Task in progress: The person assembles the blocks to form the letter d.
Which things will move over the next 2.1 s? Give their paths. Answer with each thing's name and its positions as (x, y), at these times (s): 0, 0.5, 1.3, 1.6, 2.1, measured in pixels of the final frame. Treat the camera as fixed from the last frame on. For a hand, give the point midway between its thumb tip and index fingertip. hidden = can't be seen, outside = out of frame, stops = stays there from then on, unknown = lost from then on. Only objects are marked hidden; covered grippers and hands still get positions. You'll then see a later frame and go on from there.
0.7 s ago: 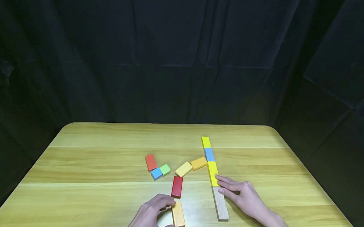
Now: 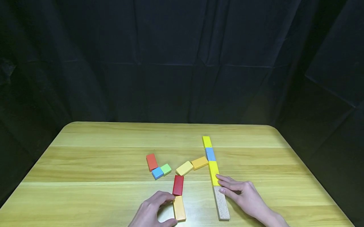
left hand: (184, 204) (184, 204) (158, 171) (156, 162) (157, 160)

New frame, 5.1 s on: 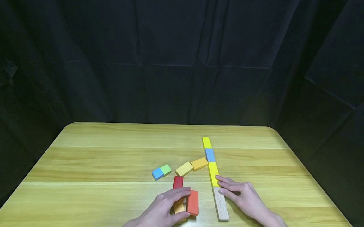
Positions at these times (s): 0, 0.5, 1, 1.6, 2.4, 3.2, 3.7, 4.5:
red-orange rectangular block: (193, 202) (199, 218) (199, 218) (199, 218) (202, 222) (198, 223) stops
left hand: (198, 198) (204, 214) (204, 216) (206, 215) (203, 218) (200, 218) (200, 218) (175, 178)

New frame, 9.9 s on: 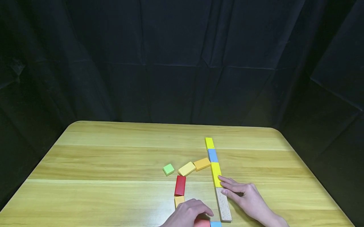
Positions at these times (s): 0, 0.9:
left hand: (217, 215) (181, 169)

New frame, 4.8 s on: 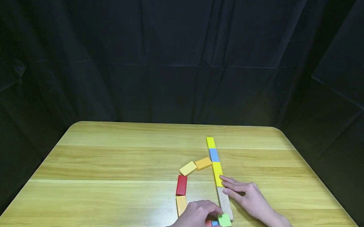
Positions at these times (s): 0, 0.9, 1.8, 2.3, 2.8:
small green square block: (224, 220) (229, 224) stops
left hand: (226, 214) (234, 220) stops

